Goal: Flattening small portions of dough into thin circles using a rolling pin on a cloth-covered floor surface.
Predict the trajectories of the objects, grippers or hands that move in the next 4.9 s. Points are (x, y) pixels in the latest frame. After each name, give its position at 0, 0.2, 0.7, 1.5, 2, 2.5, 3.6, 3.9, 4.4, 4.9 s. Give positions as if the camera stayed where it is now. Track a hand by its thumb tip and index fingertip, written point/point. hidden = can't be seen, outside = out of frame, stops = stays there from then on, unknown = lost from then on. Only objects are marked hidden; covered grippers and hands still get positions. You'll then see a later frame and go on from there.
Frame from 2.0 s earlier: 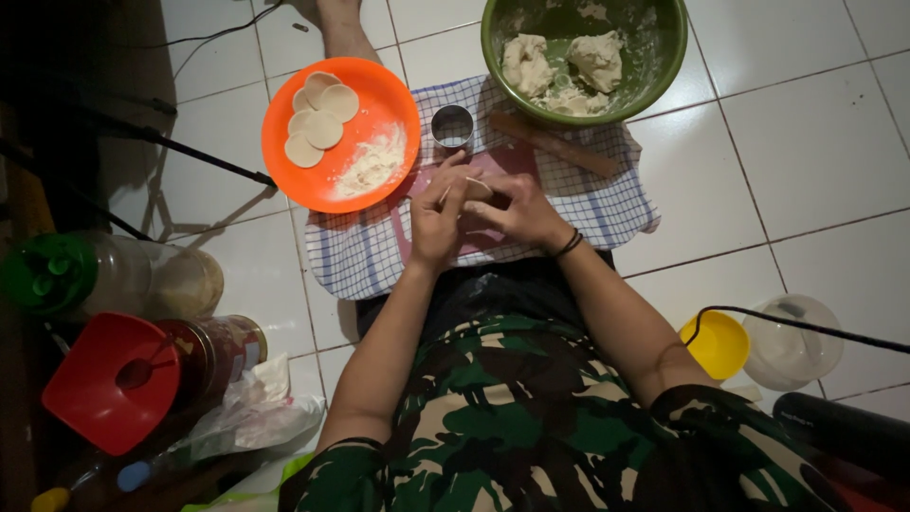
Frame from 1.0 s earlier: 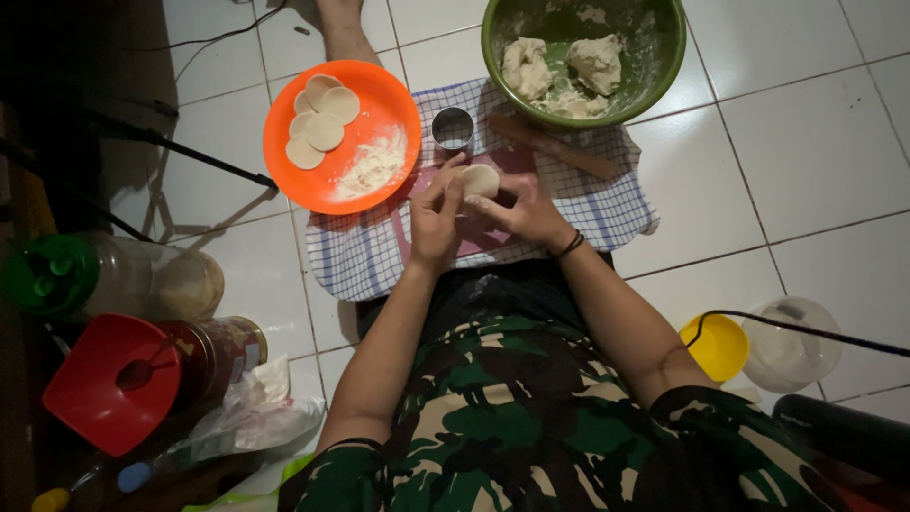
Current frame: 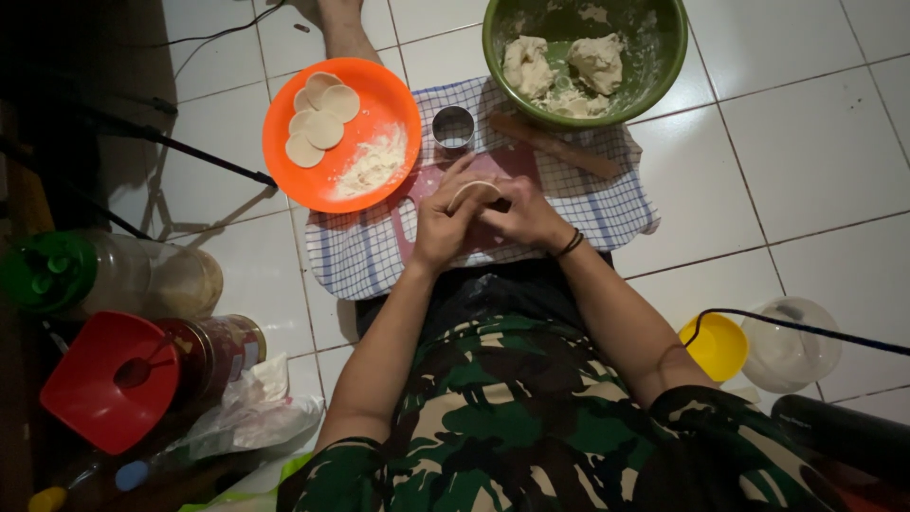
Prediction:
left hand: (488, 191)/(498, 195) (471, 187)/(486, 186) (475, 184)/(491, 191) (459, 175)/(474, 176) (464, 180)/(473, 165) (480, 190)/(484, 179) (455, 177)/(454, 158) (468, 179)/(478, 187) (470, 179)/(476, 184) (485, 189)/(486, 197)

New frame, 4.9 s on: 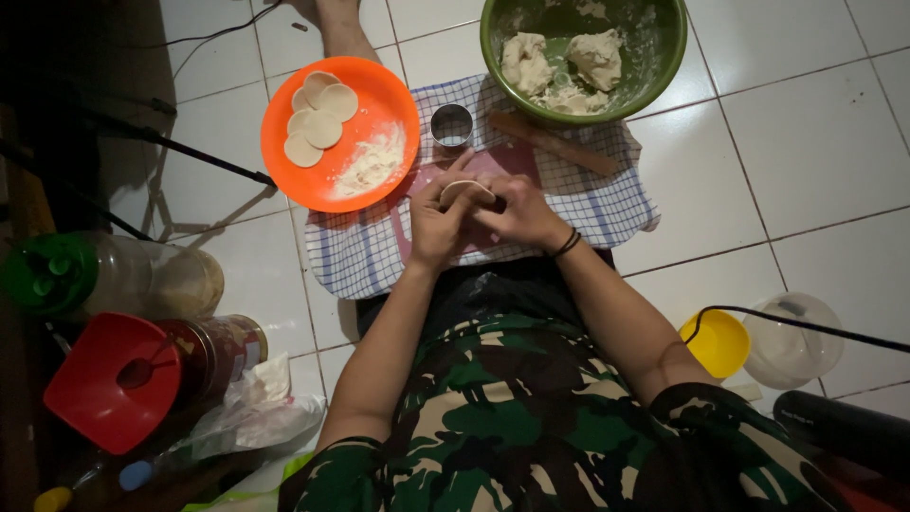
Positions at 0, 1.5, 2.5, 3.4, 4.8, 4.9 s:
small dough disc: (466, 191) (470, 180) (468, 170) (452, 183) (472, 206) (474, 207)
left hand: (485, 188)/(486, 195) (461, 180)/(455, 176) (454, 172)/(451, 161) (448, 168)/(438, 156) (477, 191)/(470, 163) (471, 186)/(466, 161)
right hand: (472, 213)/(488, 211) (474, 199)/(479, 198) (478, 188)/(484, 181) (497, 158)/(488, 154) (535, 165)/(534, 150) (537, 164)/(532, 151)

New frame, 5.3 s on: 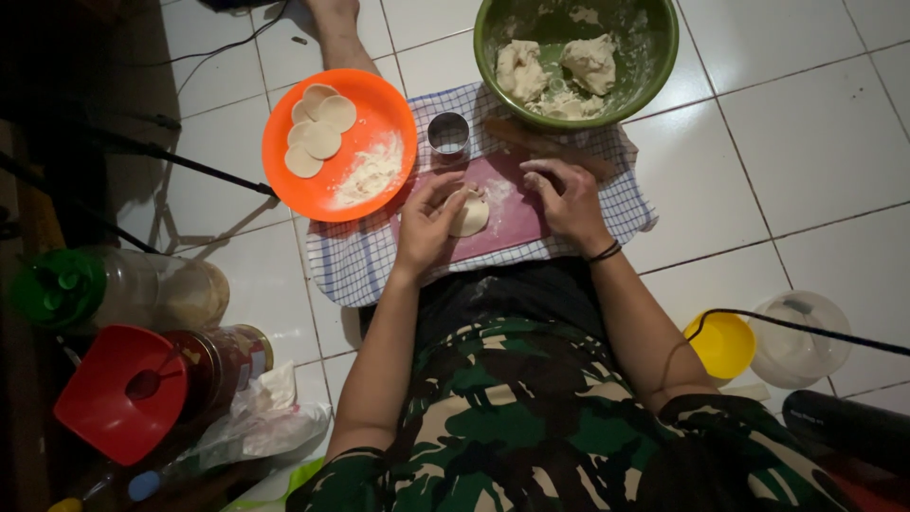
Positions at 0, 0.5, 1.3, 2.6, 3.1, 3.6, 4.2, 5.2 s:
small dough disc: (469, 213) (470, 214) (432, 225) (386, 266) (390, 263) (392, 262) (420, 248) (472, 200)
left hand: (464, 192)/(458, 169) (463, 193)/(458, 170) (448, 229)/(422, 182) (381, 238)/(379, 220) (385, 237)/(386, 216) (387, 234)/(385, 212) (419, 227)/(405, 197) (432, 205)/(429, 180)
right hand: (526, 176)/(520, 166) (556, 153)/(554, 143) (480, 108)/(475, 106) (376, 179)/(380, 171) (431, 181)/(428, 181) (497, 187)/(487, 189) (475, 188)/(473, 182) (474, 181)/(471, 185)

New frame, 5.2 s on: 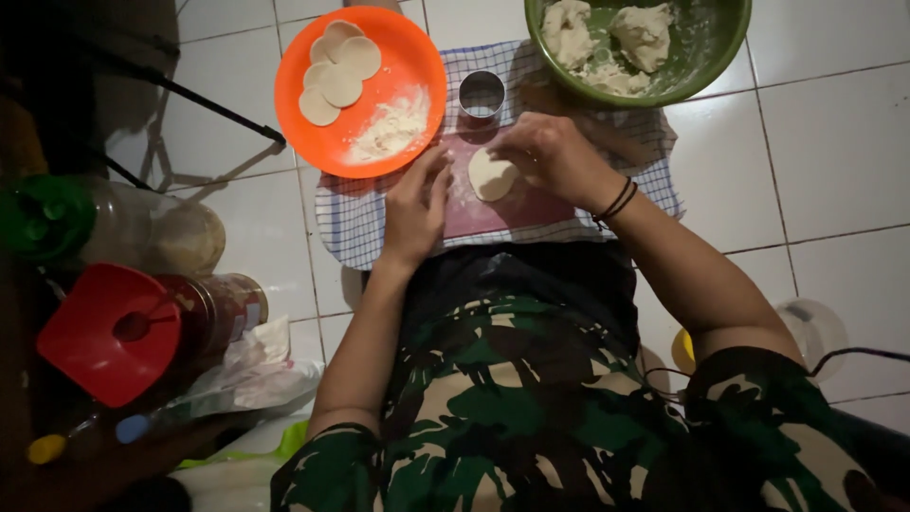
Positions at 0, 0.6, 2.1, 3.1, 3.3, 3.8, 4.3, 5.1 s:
wooden rolling pin: (586, 124) (586, 124) (586, 124) (586, 124) (586, 124) (586, 124) (586, 124) (564, 144)
left hand: (450, 174)/(450, 146) (451, 178)/(448, 153) (455, 178)/(457, 164) (490, 182)/(491, 153) (487, 180)/(487, 149) (486, 179)/(482, 154) (500, 211)/(482, 152) (475, 197)/(465, 171)
right hand: (497, 153)/(494, 157) (491, 192)/(474, 163) (498, 221)/(486, 171) (508, 201)/(502, 178) (506, 201)/(501, 189) (516, 187)/(511, 176) (550, 148)/(558, 128) (572, 168)/(561, 147)

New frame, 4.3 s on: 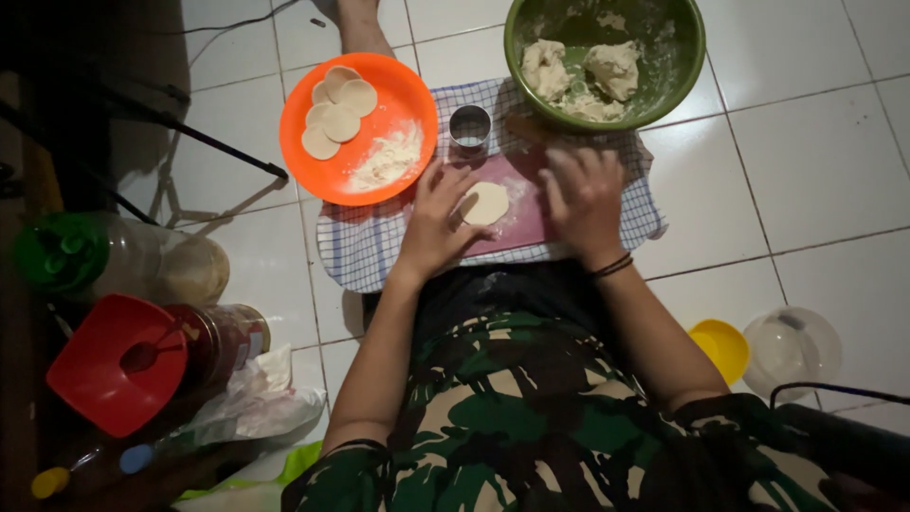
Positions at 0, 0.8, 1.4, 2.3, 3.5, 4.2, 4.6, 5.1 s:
wooden rolling pin: (560, 141) (554, 172) (496, 207) (497, 196) (503, 208) (506, 201) (505, 217) (501, 215)
left hand: (496, 235)/(477, 179) (472, 222)/(462, 197) (461, 223)/(454, 201) (470, 211)/(463, 191) (427, 207)/(432, 195) (398, 198)/(388, 190) stops
right hand: (542, 174)/(549, 155) (565, 192)/(553, 172) (499, 228)/(485, 203) (505, 210)/(499, 186) (491, 245)/(484, 209) (473, 218)/(478, 181) (483, 254)/(482, 213) (480, 250)/(483, 209)

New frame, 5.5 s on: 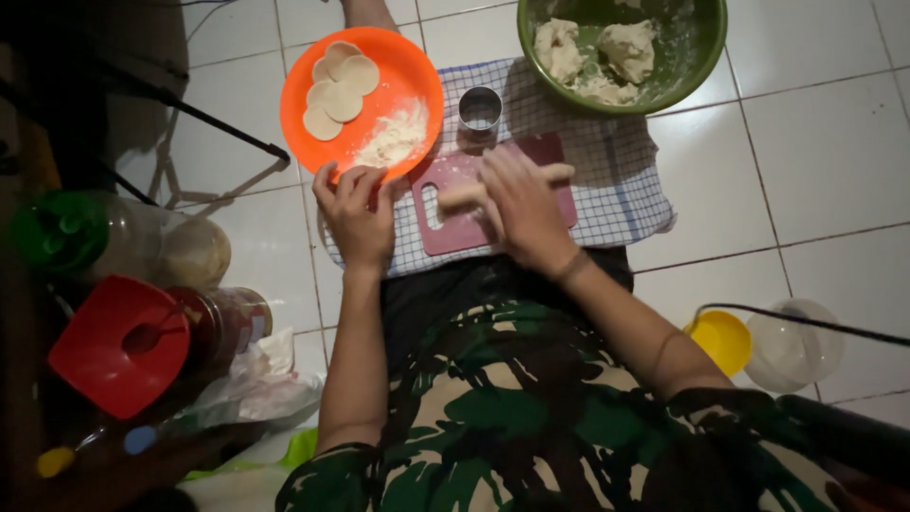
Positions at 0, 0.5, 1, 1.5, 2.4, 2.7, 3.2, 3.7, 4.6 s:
wooden rolling pin: (506, 185) (502, 178) (500, 176) (505, 187) (503, 189) (503, 192) (506, 207) (501, 189) (505, 205)
right hand: (476, 199)/(475, 163) (472, 191)/(471, 153) (481, 197)/(485, 154) (486, 226)/(490, 180) (483, 231)/(488, 184) (484, 234)/(487, 186) (492, 267)/(496, 216) (481, 226)/(485, 180) (497, 249)/(496, 206)

